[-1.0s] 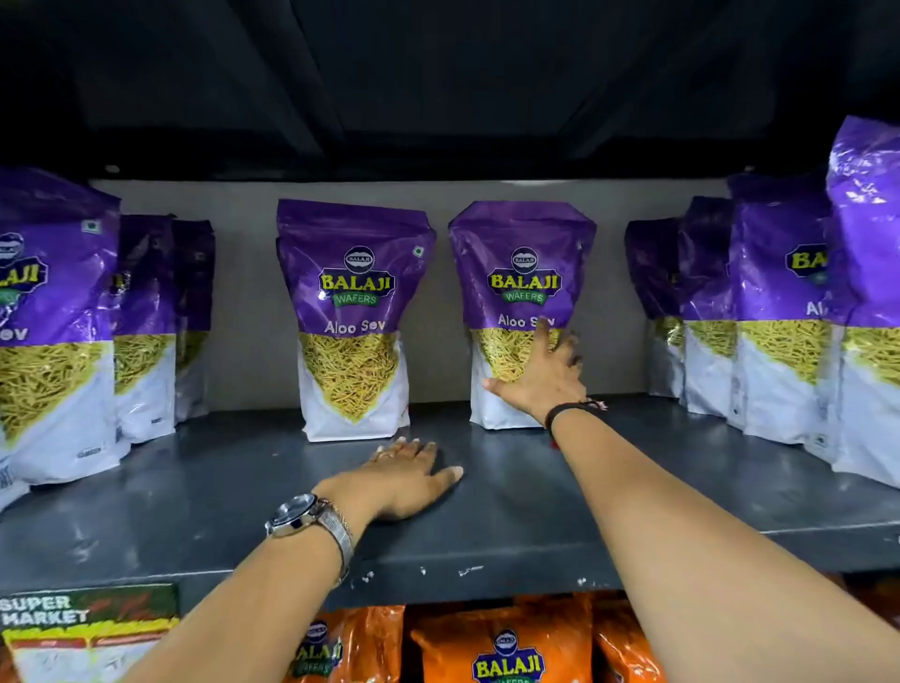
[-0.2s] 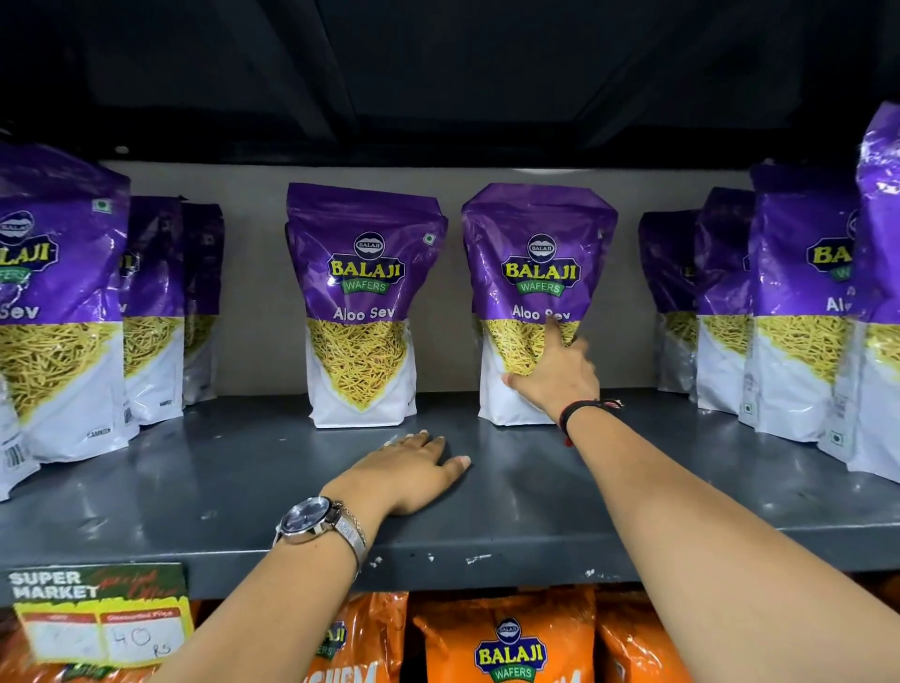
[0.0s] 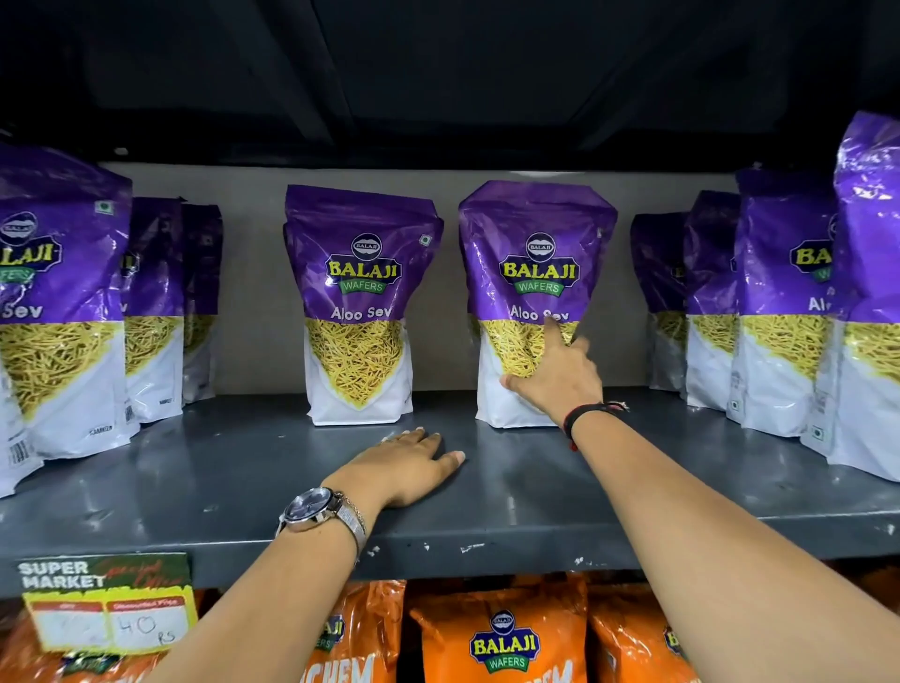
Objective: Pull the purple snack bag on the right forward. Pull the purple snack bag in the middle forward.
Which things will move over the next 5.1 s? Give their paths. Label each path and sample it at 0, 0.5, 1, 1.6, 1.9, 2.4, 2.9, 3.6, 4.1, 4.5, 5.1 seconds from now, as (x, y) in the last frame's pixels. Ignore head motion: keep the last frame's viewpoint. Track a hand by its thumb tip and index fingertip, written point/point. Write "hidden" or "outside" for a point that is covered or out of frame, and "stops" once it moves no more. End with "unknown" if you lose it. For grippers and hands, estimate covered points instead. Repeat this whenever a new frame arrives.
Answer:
purple Balaji Aloo Sev snack bag: (534, 306) (553, 306) (573, 308) (589, 309) stops
purple Balaji Aloo Sev snack bag: (361, 306) (361, 306) (361, 306) (361, 306) (361, 306) (361, 306) (361, 306) (360, 307) (353, 309) (343, 309) (326, 314)
left hand: (462, 455)/(439, 429) (463, 454)/(440, 429) (463, 454)/(440, 432) (464, 452)/(445, 437) (463, 453)/(445, 433) (432, 456)/(415, 434) (257, 454)/(253, 440) (262, 455)/(257, 432) (250, 449)/(255, 432) (248, 453)/(252, 432) (250, 454)/(256, 439)
right hand: (503, 375)/(550, 315) (518, 392)/(573, 315) (531, 408)/(599, 317) (539, 420)/(617, 317) (539, 424)/(619, 319) (519, 356)/(573, 296) (303, 376)/(342, 303) (316, 372)/(362, 305) (302, 381)/(353, 308) (285, 393)/(341, 307) (248, 415)/(325, 310)

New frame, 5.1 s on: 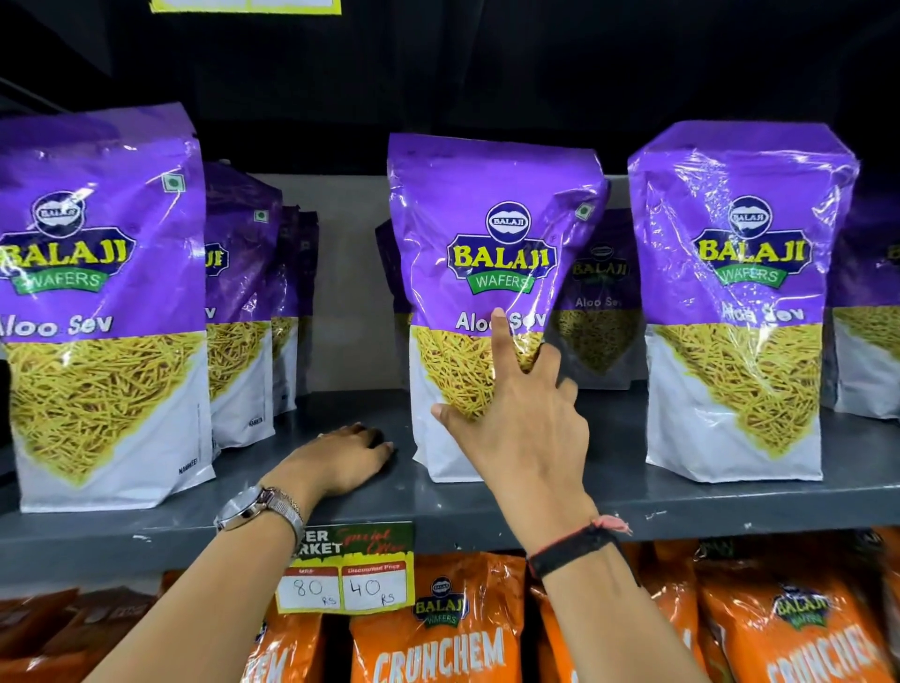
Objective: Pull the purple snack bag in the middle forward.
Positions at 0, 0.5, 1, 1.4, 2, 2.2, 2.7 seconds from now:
right hand: (432, 401)/(500, 305) (431, 412)/(505, 309) (435, 411)/(507, 308) (429, 424)/(511, 303) (427, 418)/(482, 325) (427, 415)/(480, 323) (417, 409)/(476, 318)

